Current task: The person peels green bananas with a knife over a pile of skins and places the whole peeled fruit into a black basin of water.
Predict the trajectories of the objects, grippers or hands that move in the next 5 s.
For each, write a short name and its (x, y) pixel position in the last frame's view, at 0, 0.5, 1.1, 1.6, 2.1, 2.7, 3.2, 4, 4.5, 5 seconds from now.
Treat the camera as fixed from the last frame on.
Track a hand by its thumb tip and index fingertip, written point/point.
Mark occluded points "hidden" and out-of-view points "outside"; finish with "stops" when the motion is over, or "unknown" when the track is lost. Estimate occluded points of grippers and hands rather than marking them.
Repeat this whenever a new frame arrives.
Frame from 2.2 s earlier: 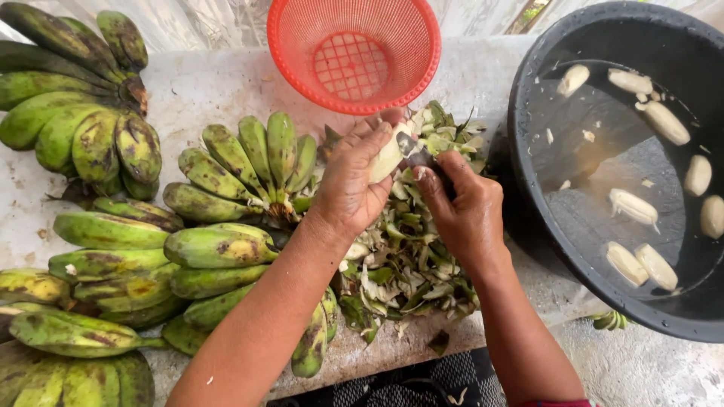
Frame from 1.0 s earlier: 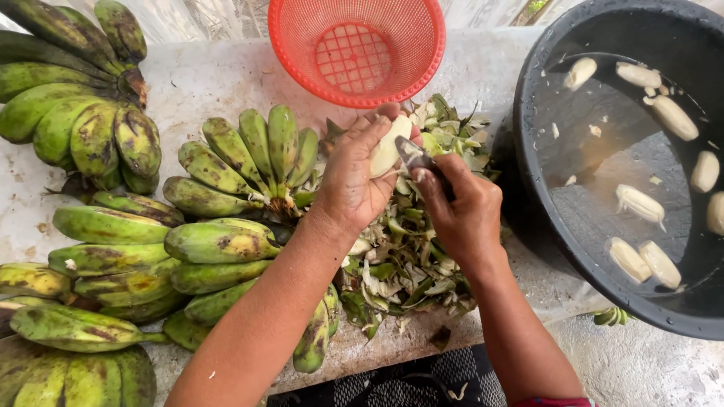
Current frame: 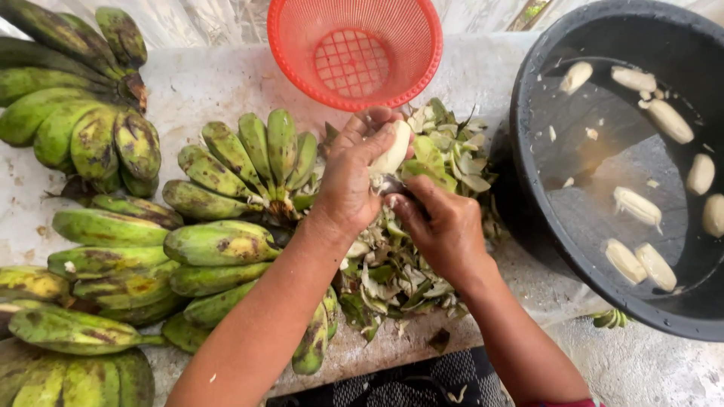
kitchen knife: (396, 188) (441, 149) (390, 202) (395, 192) (443, 143) (439, 146) (439, 144) (386, 198) (453, 168) (446, 171)
peeled white banana: (391, 148) (391, 158) (387, 155) (391, 153) (394, 150) (394, 150) (390, 157) (382, 152) (413, 153) (419, 155)
left hand: (387, 128)/(386, 112) (391, 136)/(393, 105) (379, 132)/(376, 94) (385, 127)/(374, 96) (383, 124)/(403, 110) (381, 130)/(384, 88) (367, 116)/(376, 89) (343, 104)/(367, 87) (421, 162)/(397, 114) (433, 168)/(407, 115)
right hand: (404, 187)/(412, 181) (435, 153)/(445, 153) (402, 200)/(406, 193) (400, 200)/(410, 196) (436, 155)/(449, 150) (435, 157)/(446, 153) (436, 155)/(447, 154) (396, 203)/(404, 195) (455, 181)/(449, 139) (444, 179)/(455, 129)

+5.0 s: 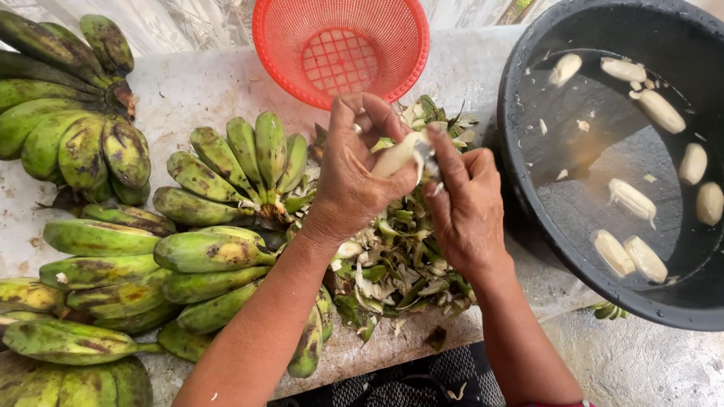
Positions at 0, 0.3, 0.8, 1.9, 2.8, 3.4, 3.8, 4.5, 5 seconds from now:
kitchen knife: (432, 170) (457, 194) (402, 197) (429, 228) (370, 159) (314, 161) (315, 205) (323, 276) (442, 212)
peeled white banana: (400, 156) (374, 148) (380, 150) (395, 157) (643, 206) stops
green banana: hidden hidden hidden hidden hidden (292, 189) (291, 210) (302, 237) (407, 164)
left hand: (417, 168)/(388, 116) (368, 126)/(392, 95) (361, 134)/(363, 113) (397, 139)/(395, 131) (251, 110)/(228, 60) (226, 161)/(246, 121) (253, 171)/(257, 125) (260, 170)/(256, 126) (414, 193)/(413, 164)
right hand: (430, 178)/(439, 127) (470, 159)/(442, 135) (385, 211)/(410, 149) (443, 182)/(415, 187) (333, 142)/(327, 115) (291, 198)/(304, 169) (299, 234)/(310, 190) (324, 276)/(321, 240) (395, 217)/(430, 178)

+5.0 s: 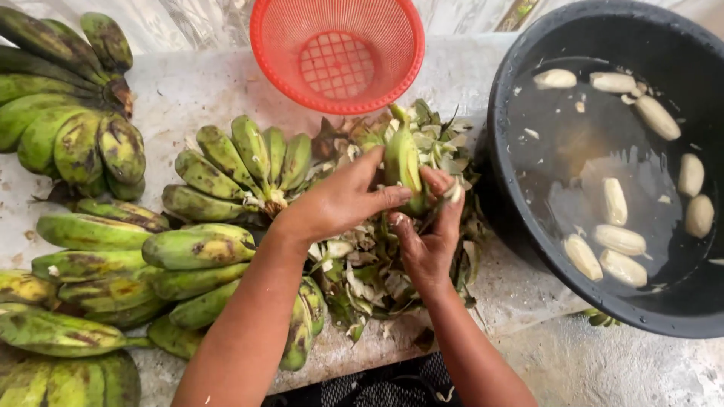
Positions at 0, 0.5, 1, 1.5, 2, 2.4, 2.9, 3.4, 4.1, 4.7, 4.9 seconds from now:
kitchen knife: (436, 209) (407, 180) (399, 186) (432, 176) (437, 198) (437, 218) (427, 213) (400, 177) (456, 191) (447, 209) (444, 214)
green banana: (403, 162) (396, 152) (398, 156) (398, 162) (373, 140) (346, 115) (378, 126) (381, 126) (394, 143) (390, 169) (390, 173)
left hand: (408, 190)/(409, 162) (397, 173)/(397, 133) (391, 169)/(394, 142) (401, 181)/(407, 136) (383, 139)/(388, 115) (325, 97)/(345, 91) (375, 118)/(383, 102) (371, 118)/(388, 112) (389, 132)/(402, 119) (402, 161)/(417, 140) (397, 157)/(412, 138)
right hand: (390, 213)/(425, 176) (413, 201)/(427, 149) (401, 209)/(413, 163) (447, 165)/(417, 149) (468, 175)/(422, 168) (470, 180)/(418, 176) (456, 182)/(417, 200) (390, 195)/(422, 128) (496, 152)/(440, 151) (478, 169)/(430, 165) (473, 176)/(424, 185)

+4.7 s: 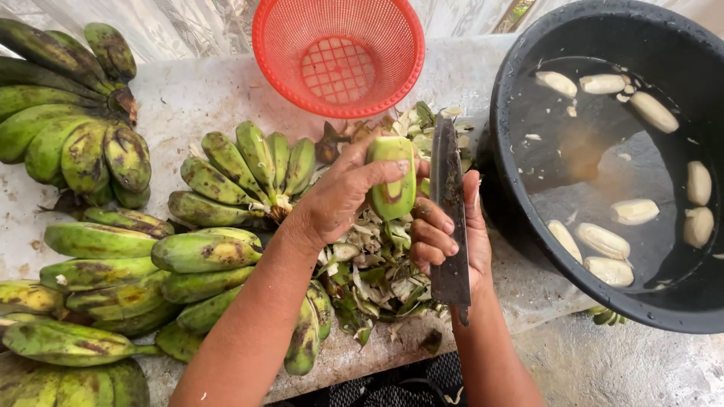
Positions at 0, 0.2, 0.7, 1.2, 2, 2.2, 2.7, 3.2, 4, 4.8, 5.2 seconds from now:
kitchen knife: (449, 215) (446, 220) (439, 230) (440, 232) (408, 219) (400, 215) (407, 225) (385, 226) (388, 225) (379, 222) (369, 219)
green banana: (391, 176) (392, 180) (371, 150) (368, 150) (375, 157) (376, 160) (372, 161) (359, 162) (357, 164) (358, 170) (359, 170)
left hand: (403, 168)/(418, 147) (398, 165)/(413, 145) (344, 114)/(369, 101) (346, 113)/(377, 109) (354, 130)/(387, 136) (358, 134)/(384, 136) (354, 135)/(372, 138) (337, 128)/(363, 138) (330, 128)/(357, 138) (321, 113)/(364, 144) (333, 116)/(370, 148)
right hand: (479, 175)/(432, 172) (474, 181)/(426, 192) (463, 189)/(410, 165) (452, 196)/(405, 176) (398, 207)/(388, 153) (395, 209)/(390, 153) (414, 195)/(387, 162) (382, 223)/(379, 163) (386, 205)/(374, 171) (374, 245)/(381, 184) (367, 241)/(379, 188)

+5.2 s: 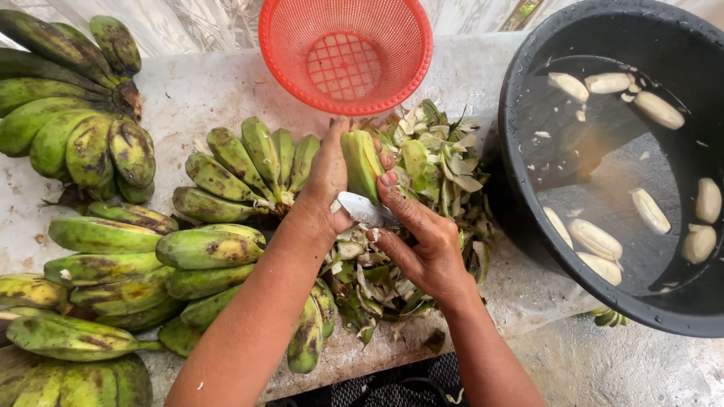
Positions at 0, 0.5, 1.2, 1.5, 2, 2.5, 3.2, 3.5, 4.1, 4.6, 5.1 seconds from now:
kitchen knife: (372, 214) (378, 209) (402, 219) (400, 211) (402, 211) (395, 203) (407, 220) (427, 222) (442, 221) (436, 216) (438, 206)
green banana: (362, 165) (364, 166) (373, 154) (374, 148) (374, 144) (375, 148) (388, 151) (382, 155) (397, 147) (412, 149) (405, 151)
left hand: (337, 110)/(374, 143) (335, 111)/(372, 143) (334, 108)/(373, 129) (339, 110)/(376, 125) (346, 108)/(380, 115) (340, 106)/(373, 118) (369, 117)/(386, 129) (355, 113)/(379, 127) (404, 151)/(402, 107) (428, 188)/(417, 125) (426, 185)/(415, 135)
right hand: (370, 236)/(382, 183) (380, 229)/(384, 185) (395, 219)/(397, 168) (397, 206)/(396, 168) (402, 206)/(404, 159) (394, 216)/(399, 173) (402, 207)/(401, 164) (451, 180)/(415, 156) (454, 190)/(436, 142) (443, 192)/(433, 139) (454, 175)/(427, 152)

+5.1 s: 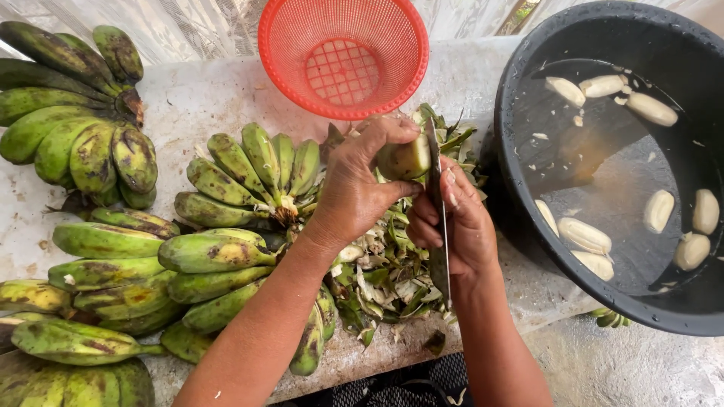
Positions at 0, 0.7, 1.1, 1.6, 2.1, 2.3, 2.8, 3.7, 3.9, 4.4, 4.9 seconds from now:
kitchen knife: (438, 209) (438, 221) (436, 224) (437, 221) (431, 215) (433, 226) (431, 221) (445, 227) (430, 219) (429, 232) (469, 219)
green banana: (405, 155) (408, 152) (412, 152) (406, 150) (409, 149) (408, 149) (403, 148) (408, 151) (409, 150) (403, 149) (372, 112)
left hand: (426, 188)/(414, 138) (413, 174)/(403, 125) (424, 180)/(412, 129) (403, 158)/(403, 120) (411, 162)/(403, 119) (405, 153)/(401, 118) (385, 135)/(401, 116) (393, 140)/(405, 118) (399, 148)/(406, 113) (402, 153)/(399, 105) (343, 110)/(362, 77)
right hand: (454, 178)/(427, 155) (437, 208)/(430, 161) (454, 196)/(433, 168) (433, 219)/(430, 161) (432, 207)/(429, 162) (454, 203)/(427, 166) (422, 227)/(432, 168) (455, 214)/(432, 174) (431, 221)/(436, 163) (458, 184)/(422, 172) (500, 189)/(471, 167)

